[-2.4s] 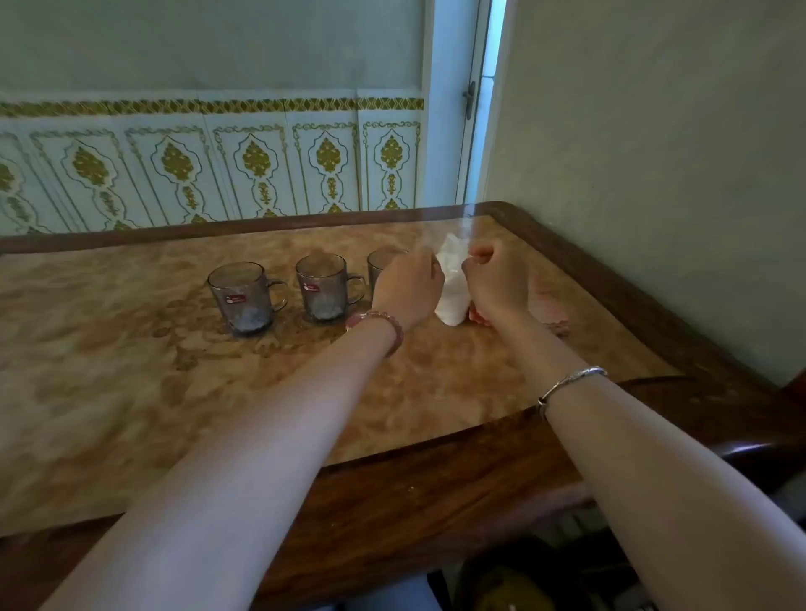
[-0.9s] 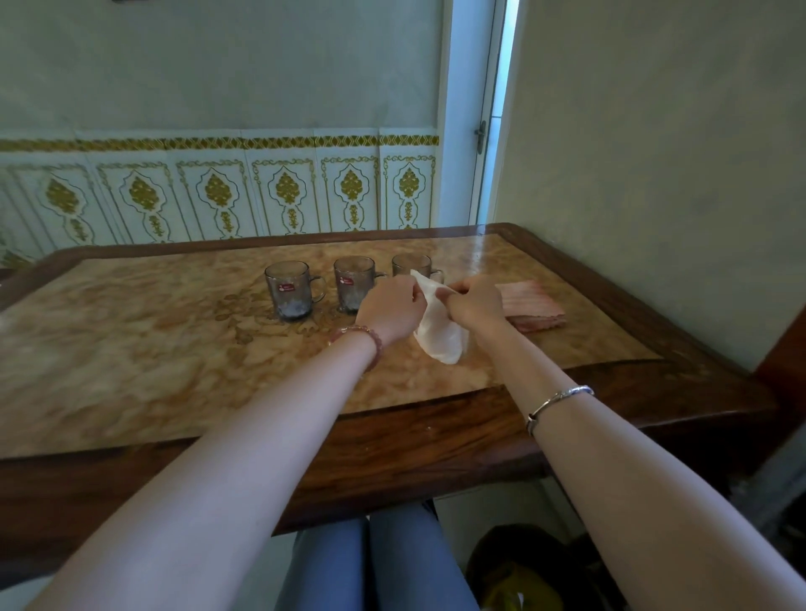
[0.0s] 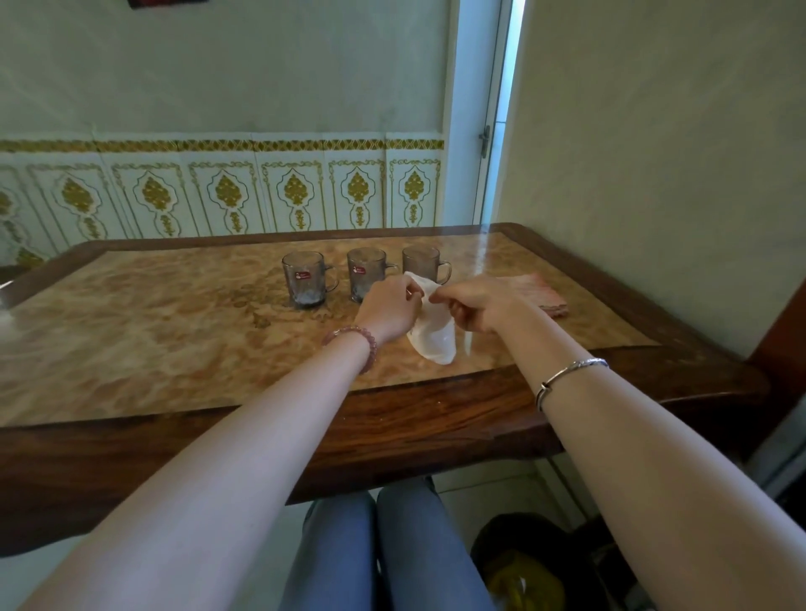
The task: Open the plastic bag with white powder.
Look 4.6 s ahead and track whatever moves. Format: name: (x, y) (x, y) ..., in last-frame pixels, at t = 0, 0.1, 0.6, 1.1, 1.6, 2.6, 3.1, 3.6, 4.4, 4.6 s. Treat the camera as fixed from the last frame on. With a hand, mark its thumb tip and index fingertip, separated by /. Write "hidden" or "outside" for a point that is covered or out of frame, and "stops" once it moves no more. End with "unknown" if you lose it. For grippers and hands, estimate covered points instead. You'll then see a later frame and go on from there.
plastic bag of white powder: (432, 322) (433, 319) (432, 315) (431, 316) (431, 315) (421, 308) (420, 303) (457, 286) (485, 264) (483, 267)
left hand: (415, 286)/(421, 290) (415, 285)/(420, 290) (413, 279)/(417, 287) (417, 264)/(418, 281) (404, 273)/(411, 279) (373, 252)/(379, 270) (390, 327)/(397, 314) (430, 318)/(436, 300) (445, 306)/(446, 294) (431, 305)/(429, 291)
right hand: (432, 304)/(436, 302) (432, 302)/(434, 298) (428, 272)/(435, 280) (416, 271)/(418, 269) (420, 274)/(422, 272) (467, 262)/(456, 270) (414, 334)/(443, 320) (451, 319)/(478, 303) (470, 294)/(489, 299) (450, 296)/(454, 298)

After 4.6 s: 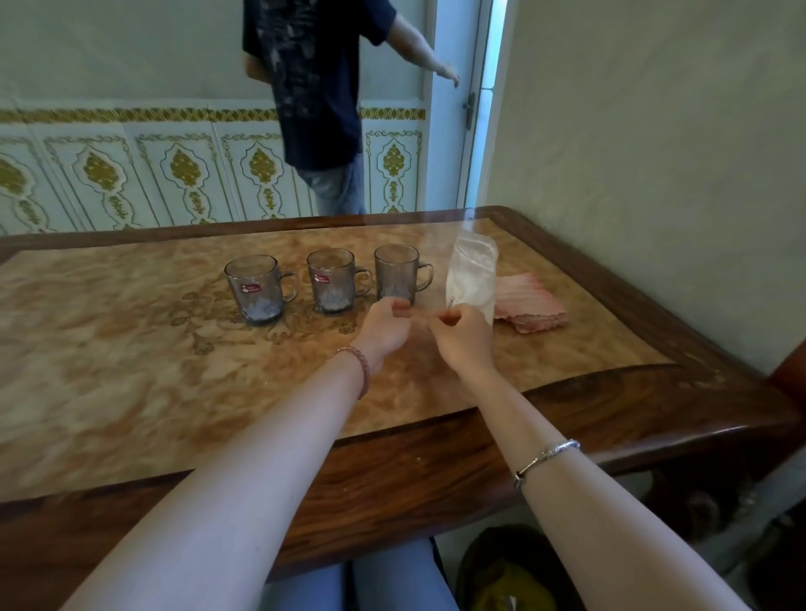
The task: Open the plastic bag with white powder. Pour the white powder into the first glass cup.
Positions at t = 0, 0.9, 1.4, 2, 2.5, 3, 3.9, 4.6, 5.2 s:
plastic bag of white powder: (472, 275) (472, 275) (472, 275) (472, 275) (474, 285) (472, 288) (476, 311) (445, 288) (418, 246)
smoky glass cup with handle: (397, 273) (394, 274) (371, 315) (366, 326) stops
left hand: (408, 324)/(407, 304) (387, 312)/(371, 266) (368, 347)/(352, 303) (380, 300)/(361, 263) (491, 296)/(445, 247) (501, 280)/(452, 234) (481, 271)/(473, 272) (455, 227)/(445, 221) (387, 215)/(380, 221)
right hand: (431, 315)/(437, 314) (397, 305)/(401, 279) (381, 334)/(382, 312) (434, 323)/(430, 314) (534, 282)/(516, 262) (488, 260)/(486, 232) (484, 254)/(494, 239) (452, 331)/(440, 322) (457, 259)/(435, 259)

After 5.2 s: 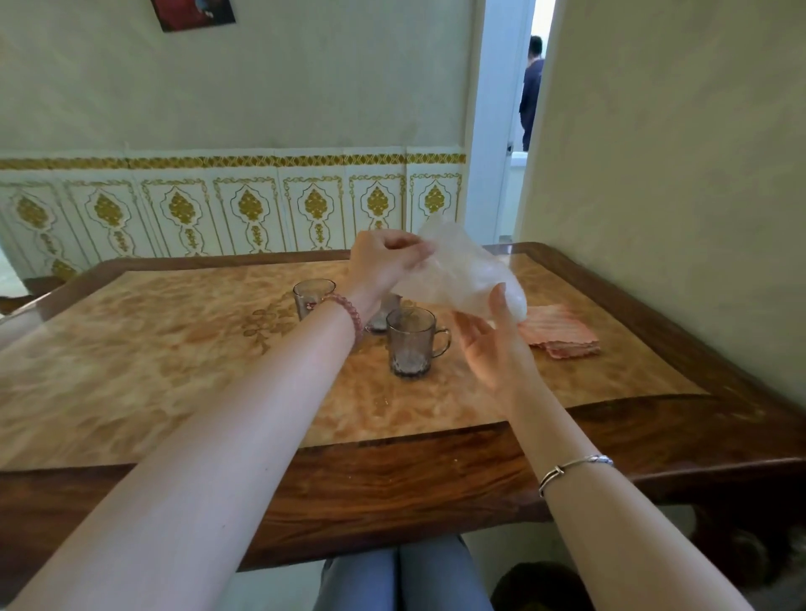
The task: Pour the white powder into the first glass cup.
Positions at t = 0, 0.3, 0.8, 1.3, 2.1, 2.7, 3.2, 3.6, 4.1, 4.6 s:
plastic bag of white powder: (461, 272) (455, 278) (449, 276) (437, 276) stops
left hand: (437, 245)/(430, 250) (414, 269)/(415, 278) (409, 285)/(407, 293) (399, 294)/(401, 303) (396, 295)/(396, 297) (401, 294)/(401, 298) (402, 294)/(402, 297) (401, 292)/(400, 296) (409, 296)/(408, 301) (407, 295)/(405, 299)
right hand: (495, 282)/(475, 284) (478, 263)/(473, 264) (465, 254)/(456, 260) (447, 253)/(439, 253) (458, 247)/(438, 252) (446, 266)/(447, 253) (442, 260)/(448, 253) stops

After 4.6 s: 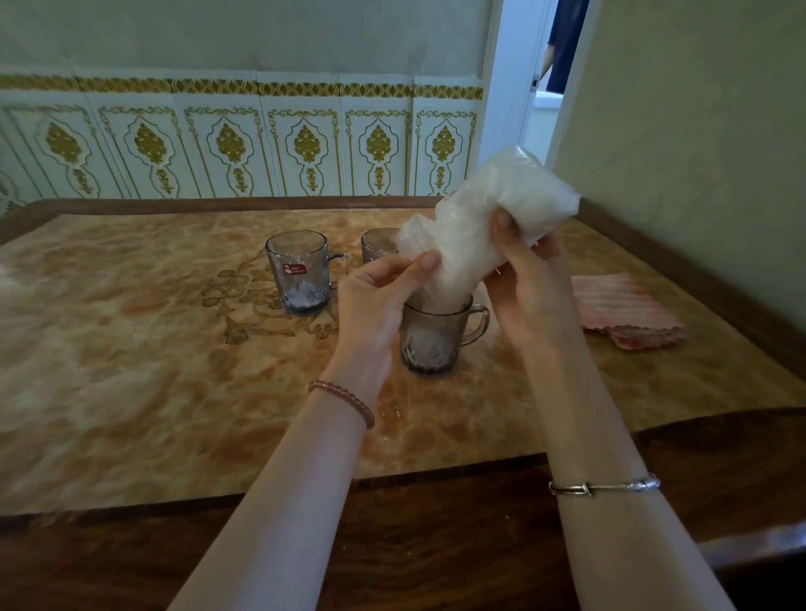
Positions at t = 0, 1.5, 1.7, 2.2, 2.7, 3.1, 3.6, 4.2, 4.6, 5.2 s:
left hand: (433, 259)/(430, 265) (426, 252)/(424, 259) (437, 258)/(435, 265) (431, 257)/(431, 264) (431, 257)/(429, 264) (430, 252)/(429, 257) (434, 254)/(433, 259) (424, 245)/(424, 249) (427, 249)/(427, 253) (434, 253)/(433, 256)
right hand: (491, 205)/(493, 192) (510, 198)/(500, 195) (502, 200)/(495, 191) (501, 206)/(495, 189) (498, 208)/(494, 190) (505, 202)/(503, 188) (505, 205)/(500, 188) (512, 199)/(508, 185) (514, 198)/(510, 185) (505, 201)/(503, 187)

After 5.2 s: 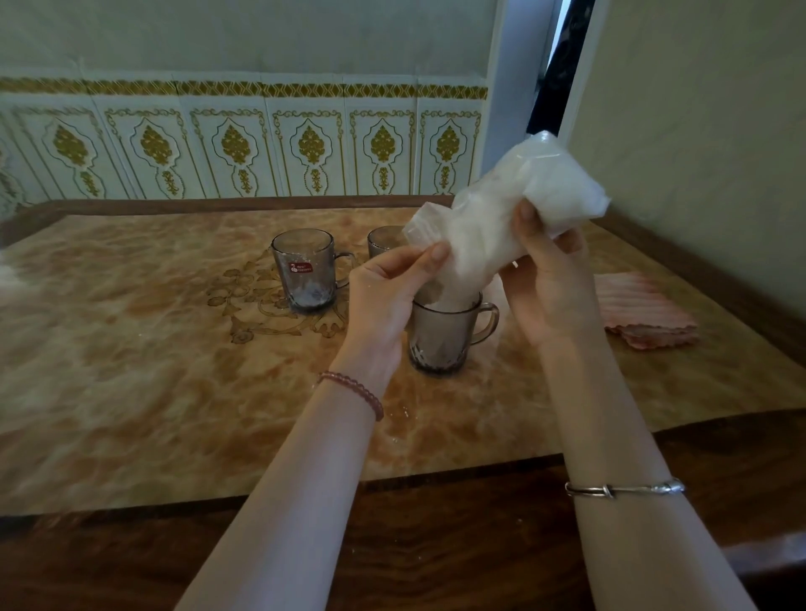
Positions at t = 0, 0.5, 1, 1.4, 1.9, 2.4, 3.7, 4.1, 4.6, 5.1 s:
plastic bag of white powder: (502, 215) (510, 209) (507, 212) (507, 214) (508, 213) (516, 209) (512, 210) (513, 205) (529, 223) (524, 232)
left hand: (443, 250)/(442, 254) (438, 242)/(437, 247) (447, 250)/(447, 254) (443, 250)/(444, 257) (450, 247)/(448, 249) (452, 245)/(451, 248) (451, 246)/(451, 251) (442, 236)/(442, 235) (424, 233)/(443, 234) (423, 261)/(443, 231)
right hand: (518, 194)/(513, 182) (531, 190)/(525, 178) (521, 193)/(518, 179) (527, 191)/(522, 179) (525, 191)/(521, 178) (534, 190)/(532, 175) (528, 191)/(526, 175) (535, 186)/(537, 174) (553, 204)/(536, 204) (539, 221)/(523, 233)

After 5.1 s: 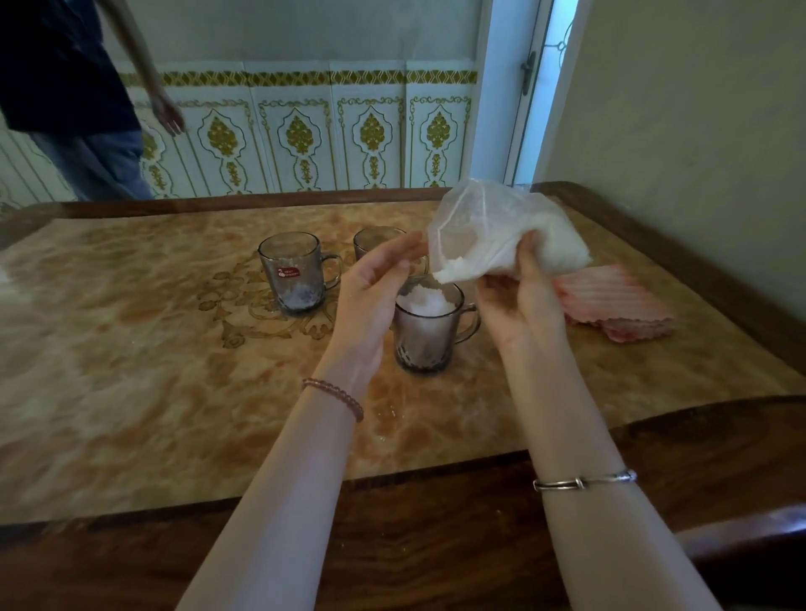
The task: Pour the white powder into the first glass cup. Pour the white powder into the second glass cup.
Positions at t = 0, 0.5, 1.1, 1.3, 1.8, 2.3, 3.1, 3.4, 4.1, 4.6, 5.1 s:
plastic bag of white powder: (504, 234) (507, 233) (563, 284) (573, 303) (556, 298) (579, 294) (589, 295) stops
smoky glass cup with handle: (427, 328) (427, 328) (427, 328) (427, 328) (427, 328) (427, 328) (427, 328) (427, 328) (454, 282) (460, 270) (460, 267)
left hand: (406, 266)/(425, 236) (455, 251)/(461, 218) (532, 259)/(532, 262) (540, 269)/(547, 271) (528, 255)/(531, 251) (559, 247)/(569, 244) (444, 258)/(458, 243) (389, 307)/(385, 278) (417, 296)/(433, 266) (433, 290)/(442, 250) (392, 288)/(385, 266)
right hand: (518, 223)/(505, 234) (518, 225)/(500, 242) (574, 291)/(519, 320) (583, 313)/(531, 356) (620, 270)/(615, 252) (650, 257)/(645, 245) (555, 306)/(554, 302) (481, 335)/(458, 330) (477, 314)/(466, 281) (472, 300)/(473, 263) (438, 302)/(449, 286)

